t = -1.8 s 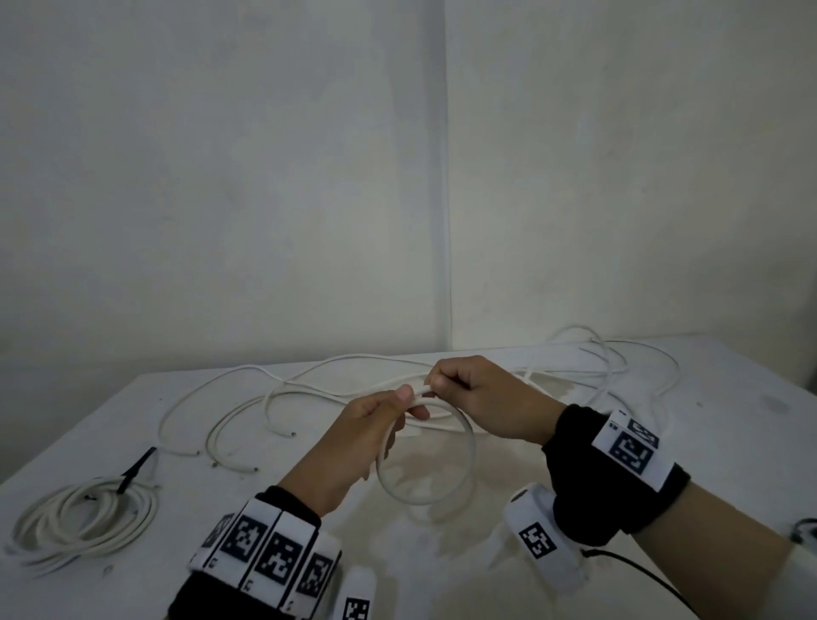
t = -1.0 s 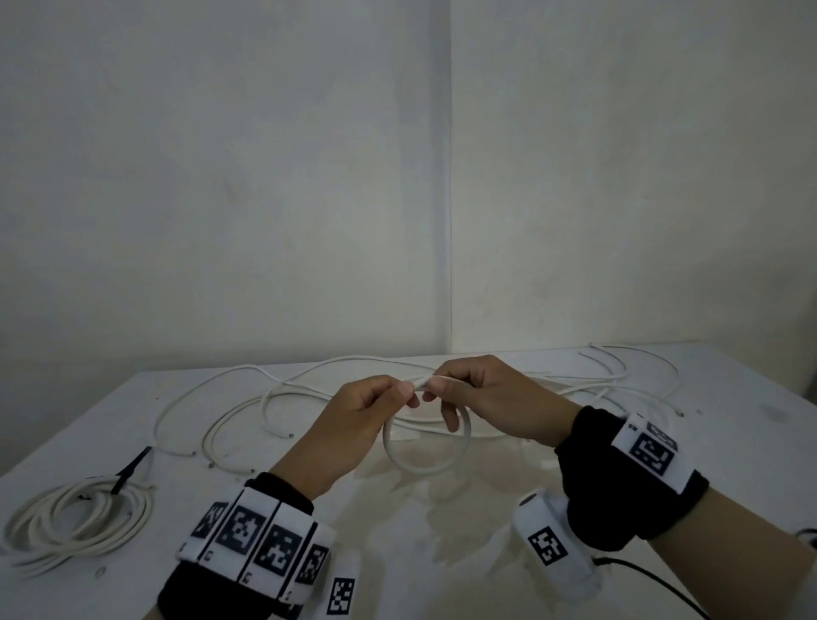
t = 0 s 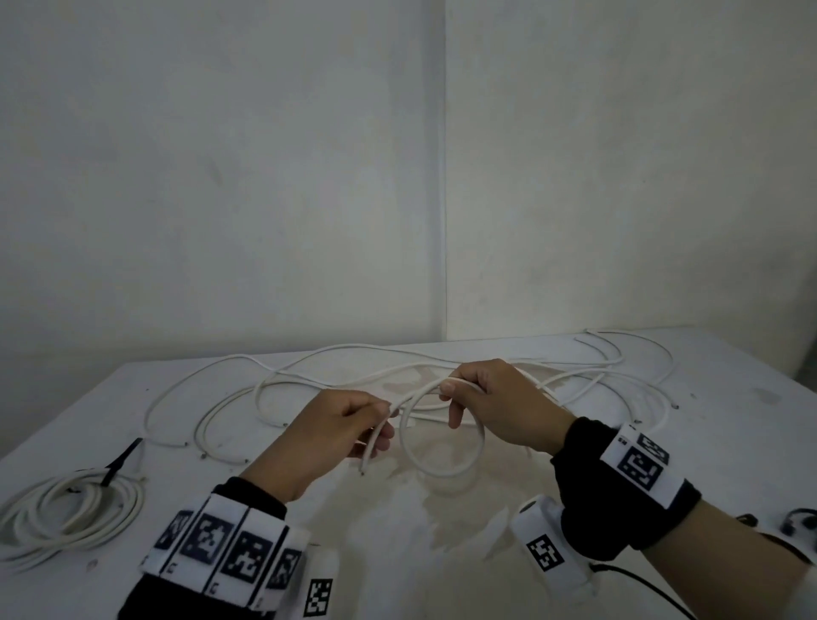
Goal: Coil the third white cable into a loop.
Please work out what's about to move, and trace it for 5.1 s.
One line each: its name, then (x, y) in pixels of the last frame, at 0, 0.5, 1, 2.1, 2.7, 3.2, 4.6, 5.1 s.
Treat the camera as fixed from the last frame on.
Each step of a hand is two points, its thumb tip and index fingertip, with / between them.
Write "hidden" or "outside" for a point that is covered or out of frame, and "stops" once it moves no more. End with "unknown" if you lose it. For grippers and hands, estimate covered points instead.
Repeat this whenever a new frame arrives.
white cable: (479, 447) (472, 465) (455, 445) (471, 438) (446, 395) (370, 369) (441, 424) (407, 377)
left hand: (384, 404)/(402, 414) (431, 419)/(425, 415) (400, 393)/(405, 392) (418, 385)/(409, 406) (381, 349)/(383, 387) (311, 340)/(314, 376) (396, 364)/(402, 400) (338, 326)/(346, 356)
right hand: (441, 380)/(445, 412) (441, 380)/(453, 421) (440, 378)/(440, 407) (454, 370)/(448, 392) (459, 362)/(466, 383) (476, 366)/(479, 367) (407, 356)/(414, 361) (456, 343)/(441, 336)

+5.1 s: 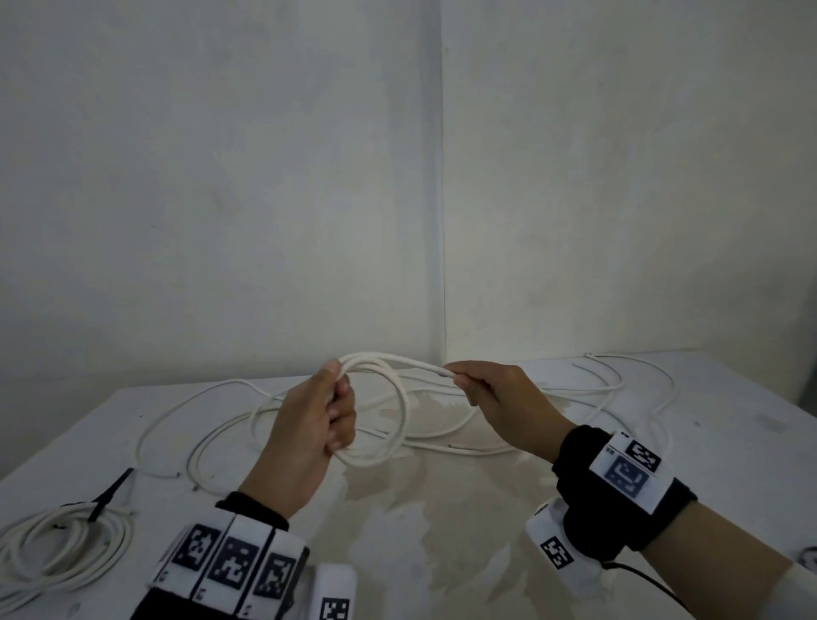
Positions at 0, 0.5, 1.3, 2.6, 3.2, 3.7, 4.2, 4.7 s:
white cable: (405, 409) (331, 371) (328, 367) (447, 466) (444, 449) (437, 439) (433, 448) (429, 410)
left hand: (334, 358)/(342, 389) (240, 334)/(258, 359) (263, 332)/(281, 360) (378, 375)/(392, 427) (386, 378)/(381, 419) (371, 372)/(371, 412) (376, 367)/(377, 409) (363, 369)/(363, 410)
right hand: (454, 373)/(439, 365) (433, 378)/(417, 372) (415, 479)/(404, 460) (414, 367)/(426, 390) (434, 365)/(429, 387) (428, 377)/(412, 412) (419, 393)/(412, 396) (410, 446)/(400, 407)

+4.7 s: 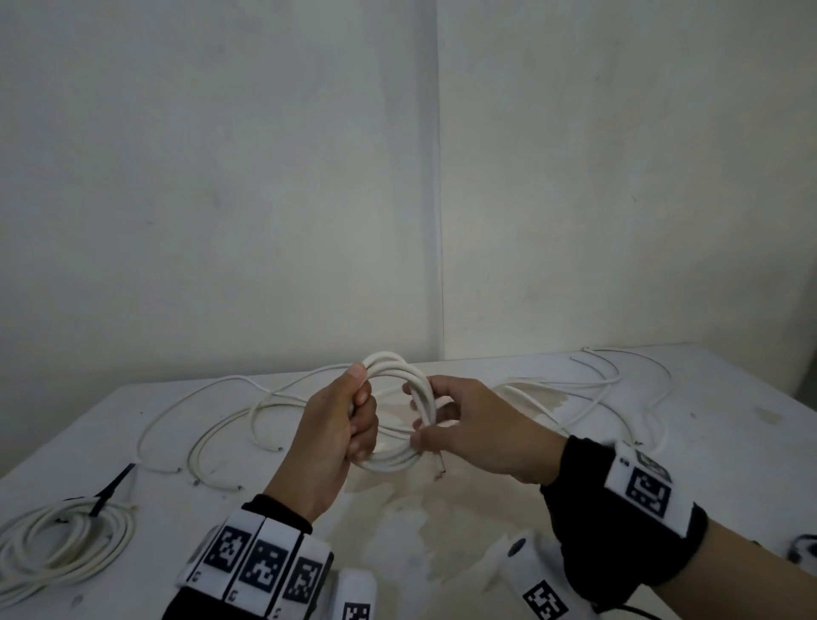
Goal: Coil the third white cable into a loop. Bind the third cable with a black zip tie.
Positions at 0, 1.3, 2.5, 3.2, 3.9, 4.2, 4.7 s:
white cable: (425, 403) (438, 470) (488, 489) (539, 502) (691, 552) (721, 553) (707, 533)
left hand: (359, 362)/(359, 403) (371, 381)/(401, 423) (446, 392)/(433, 434) (501, 410)/(498, 445) (632, 445)/(628, 491) (652, 458)/(649, 500) (641, 447)/(642, 485)
right hand: (406, 438)/(396, 400) (419, 382)/(413, 395) (465, 386)/(434, 402) (512, 405)/(489, 415) (664, 442)/(625, 449) (816, 482)/(779, 478) (762, 615)/(756, 589)

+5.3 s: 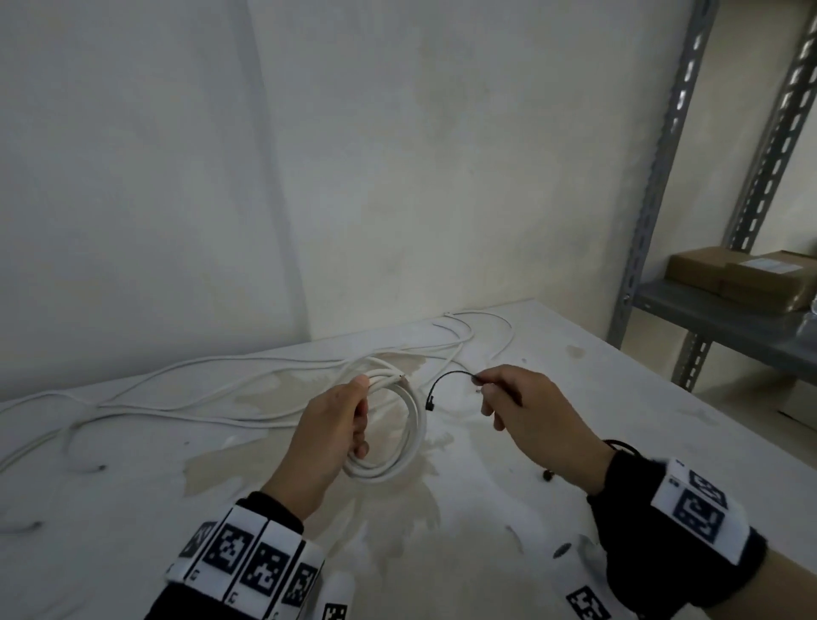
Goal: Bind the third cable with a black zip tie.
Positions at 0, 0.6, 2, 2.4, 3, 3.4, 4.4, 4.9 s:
white cable: (414, 432) (306, 429) (288, 480) (289, 481) (291, 479) (289, 480) (275, 477) (305, 463)
black zip tie: (470, 375) (303, 444) (248, 403) (250, 405) (251, 408) (246, 413) (233, 409) (245, 401)
left hand: (364, 377)/(363, 413) (261, 389)/(264, 420) (220, 371)/(273, 401) (237, 367)/(266, 404) (242, 374)/(265, 406) (240, 379)/(263, 407) (235, 378)/(259, 402) (252, 385)/(271, 391)
right hand: (484, 382)/(468, 382) (331, 444)/(333, 426) (264, 406)/(257, 421) (261, 407)/(255, 423) (262, 405)/(257, 425) (258, 409)/(254, 433) (252, 406)/(247, 408) (270, 356)/(265, 360)

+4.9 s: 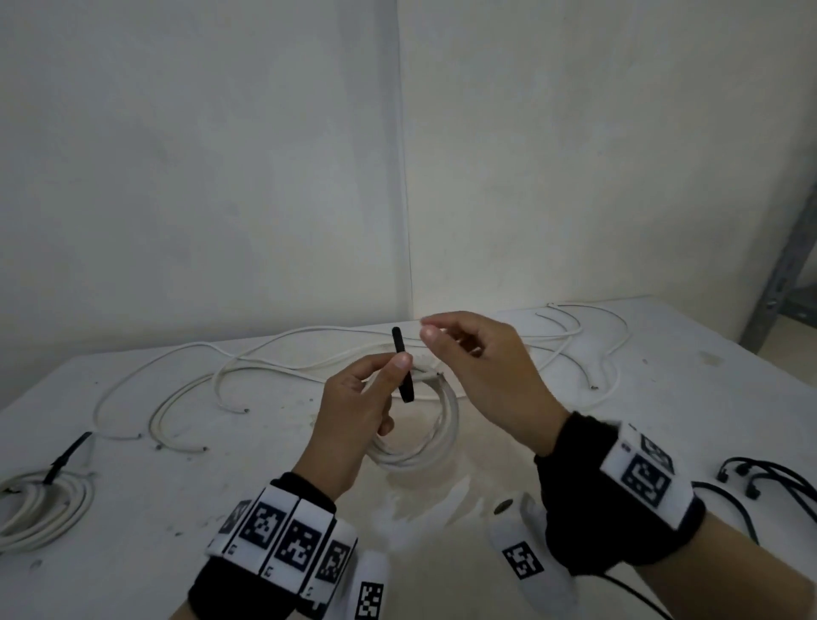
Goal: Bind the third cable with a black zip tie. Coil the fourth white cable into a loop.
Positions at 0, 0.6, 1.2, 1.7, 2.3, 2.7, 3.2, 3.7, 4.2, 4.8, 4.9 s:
white cable: (446, 432) (467, 444) (482, 446) (405, 457) (308, 464) (231, 491) (143, 499) (118, 520) (102, 527) (32, 515) (32, 515)
black zip tie: (403, 366) (430, 328) (445, 324) (373, 330) (297, 356) (215, 386) (124, 425) (106, 460) (94, 459) stops
left hand: (400, 353)/(415, 360) (425, 369)/(434, 376) (438, 367)/(446, 386) (367, 349)/(366, 376) (217, 417)/(239, 425) (144, 452)/(156, 455) (39, 470)/(44, 482) (13, 488)/(16, 487) (65, 443)/(47, 446) (228, 378)/(214, 379) (216, 384)/(210, 382)
right hand: (423, 326)/(419, 330) (410, 335)/(419, 360) (426, 317)/(433, 342) (379, 348)/(364, 375) (288, 376)/(264, 368) (203, 420)/(164, 408) (135, 435)/(163, 405) (226, 382)/(246, 371) (285, 366)/(302, 354) (371, 334)/(381, 320) (371, 338)/(382, 322)

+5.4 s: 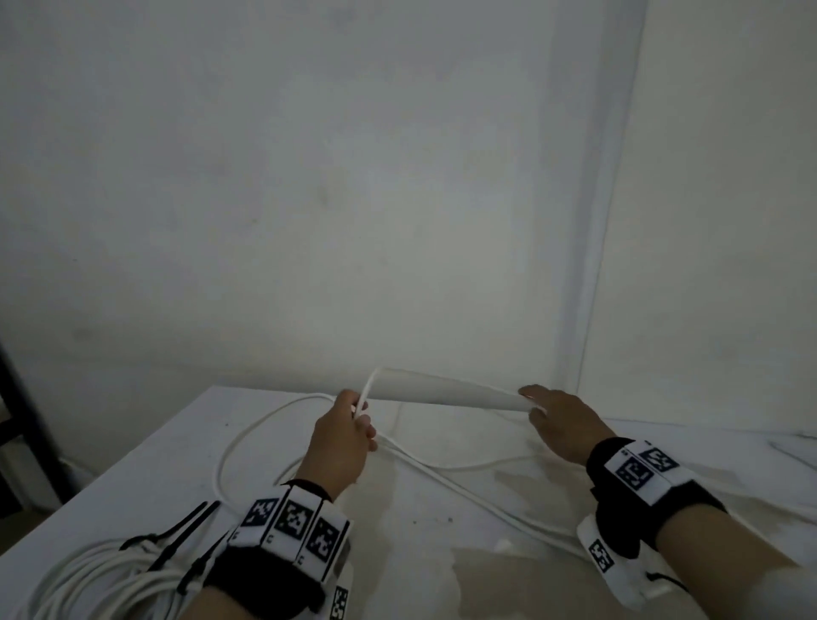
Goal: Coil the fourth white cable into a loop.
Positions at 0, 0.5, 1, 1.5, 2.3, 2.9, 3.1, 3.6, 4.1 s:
white cable: (492, 390) (531, 479) (603, 570) outside outside outside outside outside outside
left hand: (355, 411)/(369, 409) (400, 404)/(420, 411) (490, 453)/(523, 459) (637, 573)/outside (609, 576)/outside (639, 566)/outside (646, 562)/outside (652, 578)/outside (670, 569)/(675, 603)
right hand: (530, 405)/(519, 391) (572, 451)/(561, 439) (680, 572)/(690, 592) (684, 533)/(654, 544) (681, 513)/(684, 557) (655, 531)/(658, 583) (665, 537)/(676, 590) (669, 566)/(669, 614) (684, 551)/outside

